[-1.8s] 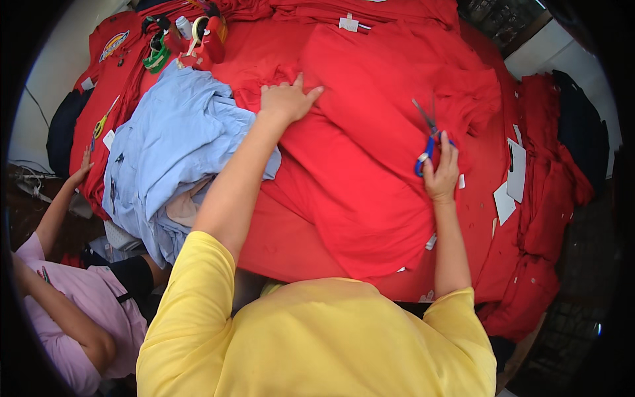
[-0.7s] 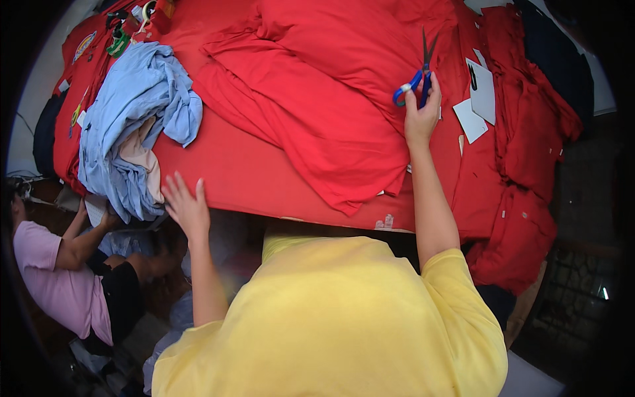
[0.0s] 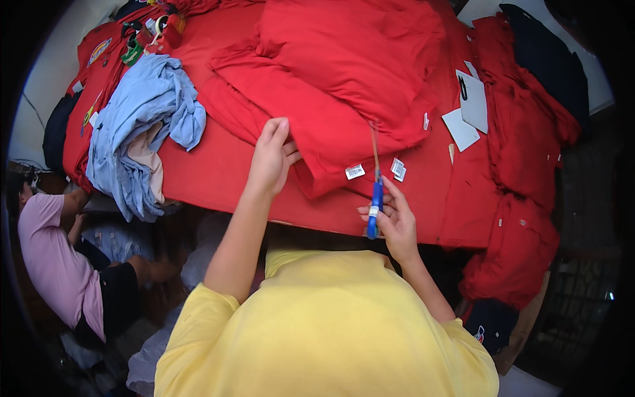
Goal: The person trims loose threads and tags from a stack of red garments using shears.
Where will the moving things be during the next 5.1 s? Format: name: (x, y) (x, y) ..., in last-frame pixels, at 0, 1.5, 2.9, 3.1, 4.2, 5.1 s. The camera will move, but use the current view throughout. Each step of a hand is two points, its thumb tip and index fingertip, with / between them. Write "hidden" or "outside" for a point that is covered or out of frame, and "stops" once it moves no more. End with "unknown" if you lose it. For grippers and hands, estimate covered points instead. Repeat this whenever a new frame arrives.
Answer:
blue-handled scissors: (377, 187) (362, 207) (361, 197) (361, 194) (368, 203) (393, 177)
left hand: (289, 126)/(296, 124) (335, 167)/(339, 159) (344, 193)/(331, 152) (347, 197)/(333, 152) (337, 169)/(334, 151) (337, 172)/(342, 165)
right hand: (375, 212)/(383, 180) (369, 232)/(376, 201) (373, 222)/(371, 193) (372, 220)/(370, 191) (374, 233)/(383, 201) (384, 212)/(398, 177)

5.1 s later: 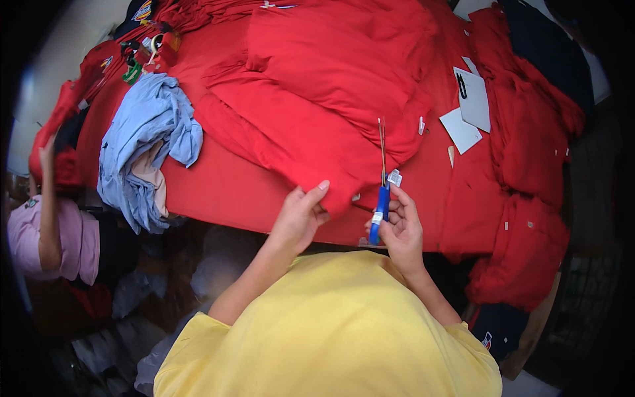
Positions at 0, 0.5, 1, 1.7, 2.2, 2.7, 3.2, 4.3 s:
blue-handled scissors: (384, 187) (354, 197) (371, 208) (338, 135) (371, 192) (368, 153) (359, 161) (364, 193)
red T-shirt: (303, 134) (297, 140) (291, 138) (306, 86) hidden hidden hidden hidden
red T-shirt: hidden hidden hidden (262, 124) (262, 124) (262, 124) (273, 121) (298, 120)
left hand: (325, 185)/(332, 177) (278, 146)/(294, 143) (197, 105)/(206, 103) (237, 114)/(226, 97) (230, 212)/(232, 211) (244, 138)/(239, 138) (293, 150)/(278, 159) (329, 156)/(334, 152)
right hand: (376, 223)/(390, 186) (359, 226)/(357, 191) (384, 235)/(377, 206) (342, 165)/(344, 130) (384, 213)/(378, 186) (371, 183)/(374, 153) (360, 186)/(369, 160) (372, 223)/(378, 191)

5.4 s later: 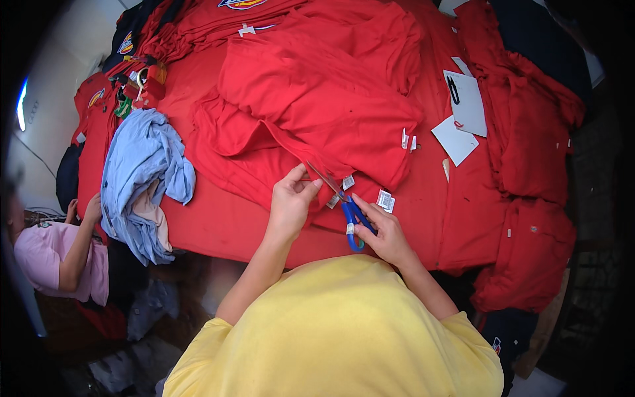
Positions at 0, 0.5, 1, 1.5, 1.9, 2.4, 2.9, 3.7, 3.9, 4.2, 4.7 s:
blue-handled scissors: (346, 200) (343, 200) (338, 194) (330, 188) (328, 190) (323, 192) (325, 170) (335, 178) (320, 140) (237, 127) (230, 123)
red T-shirt: (283, 149) (283, 145) (279, 141) (276, 141) (273, 143) (269, 147) (265, 156) (267, 152) (266, 152) (258, 149) (254, 152)
left hand: (320, 181)/(318, 163) (325, 190)/(319, 164) (315, 179)/(311, 157) (302, 172)/(302, 158) (289, 173)/(285, 156) (287, 172)/(281, 155) (295, 176)/(298, 170) (197, 101)/(213, 98) (211, 107)/(216, 105) (212, 113)/(212, 104) (214, 115)/(213, 107)
right hand: (355, 227)/(355, 194) (355, 224)/(352, 193) (353, 218)/(348, 187) (347, 209)/(339, 180) (344, 214)/(336, 184) (342, 214)/(333, 184) (335, 201)/(333, 167) (352, 202)/(344, 174) (332, 166)/(329, 135) (248, 144)/(247, 120) (242, 141)/(239, 118)

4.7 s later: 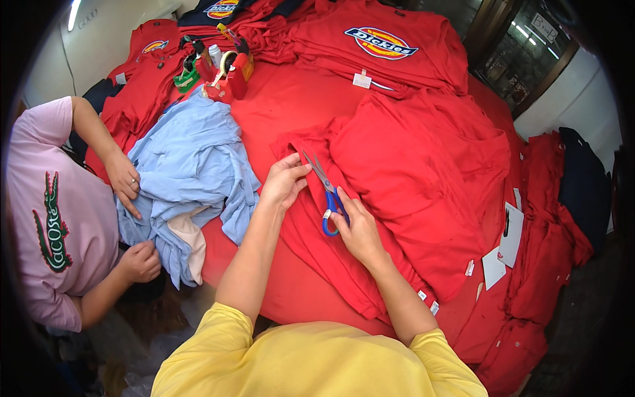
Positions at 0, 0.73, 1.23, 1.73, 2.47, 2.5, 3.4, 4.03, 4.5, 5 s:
blue-handled scissors: (329, 189) (333, 184) (333, 182) (402, 292) (526, 204) (521, 198) (372, 284) (404, 312) (404, 310) (405, 306)
bundle of red shirts: (425, 174) (425, 174) (425, 174) (422, 178) (448, 155) (448, 152) (437, 166) stops
red T-shirt: (335, 223) (338, 226) (337, 223) (351, 234) (373, 222) (373, 222) (373, 222) (371, 222) (384, 226) (385, 224)
left hand: (309, 165)/(311, 155) (314, 166)/(316, 147) (304, 171)/(302, 157) (331, 127)/(328, 117) (423, 64)/(414, 59) (425, 63)/(416, 58) (347, 209)/(341, 185) (366, 281)/(356, 286) (390, 286)/(394, 275) (395, 285)/(397, 276)
right hand: (336, 214)/(341, 188) (339, 209)/(343, 186) (342, 205)/(343, 186) (408, 307)/(424, 280) (508, 212)/(525, 206) (510, 206)/(527, 200) (379, 304)/(386, 281) (403, 335)/(409, 311) (405, 332)/(416, 309) (406, 327)/(414, 304)

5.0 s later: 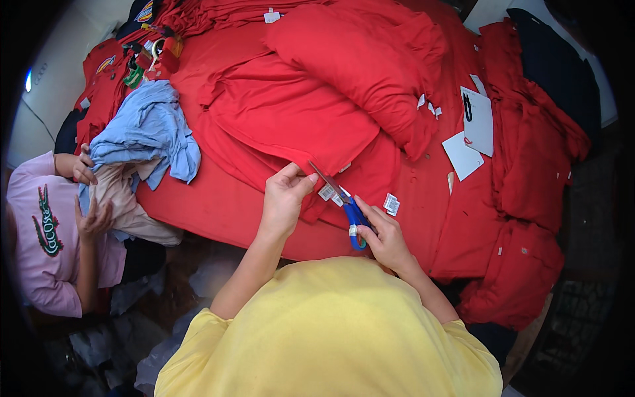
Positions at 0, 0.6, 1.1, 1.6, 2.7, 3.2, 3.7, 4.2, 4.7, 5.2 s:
blue-handled scissors: (347, 201) (339, 189) (340, 192) (333, 186) (303, 157) (294, 148) (288, 148) (287, 150) (282, 146) (273, 139)
left hand: (316, 172)/(318, 163) (317, 179)/(313, 157) (315, 176)/(310, 155) (304, 173)/(301, 151) (285, 156)/(280, 136) (279, 146)/(276, 130) (268, 140)/(271, 130) (271, 139)/(270, 127) (264, 133)/(263, 122) (253, 128)/(254, 117)
right hand: (357, 228)/(358, 197) (350, 221)/(352, 186) (352, 221)/(349, 190) (349, 214)/(342, 186) (327, 189)/(322, 159) (317, 180)/(313, 152) (309, 183)/(310, 151) (307, 181)/(310, 153) (305, 176)/(304, 153) (295, 168)/(296, 148)

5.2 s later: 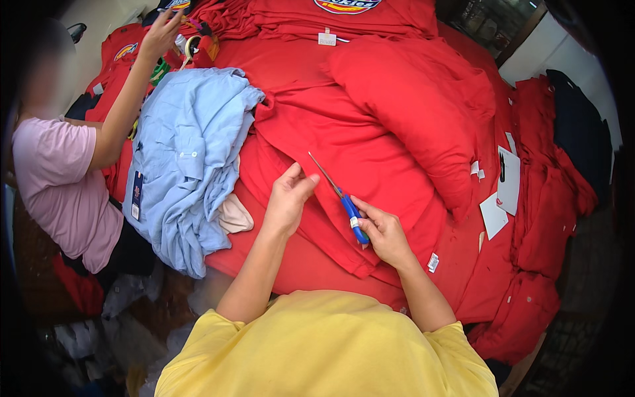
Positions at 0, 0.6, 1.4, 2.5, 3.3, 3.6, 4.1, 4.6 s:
blue-handled scissors: (343, 198) (338, 189) (389, 200) (399, 179) (471, 266) stops
red T-shirt: (349, 162) (348, 163) (335, 167) (324, 160) (337, 173) (337, 173) (341, 170) (347, 165)
left hand: (315, 176)/(316, 162) (308, 172)/(305, 153) (270, 135)/(283, 130) (250, 141)/(236, 129) (236, 299)/(232, 292) (257, 209)/(252, 202) (228, 108)/(226, 108) (195, 64)/(202, 56)
right hand: (355, 224)/(354, 201) (350, 214)/(344, 190) (389, 232)/(391, 202) (396, 211)/(403, 182) (473, 283)/(479, 269) (420, 229)/(420, 218) (424, 316)/(428, 312) (412, 273)/(410, 262)

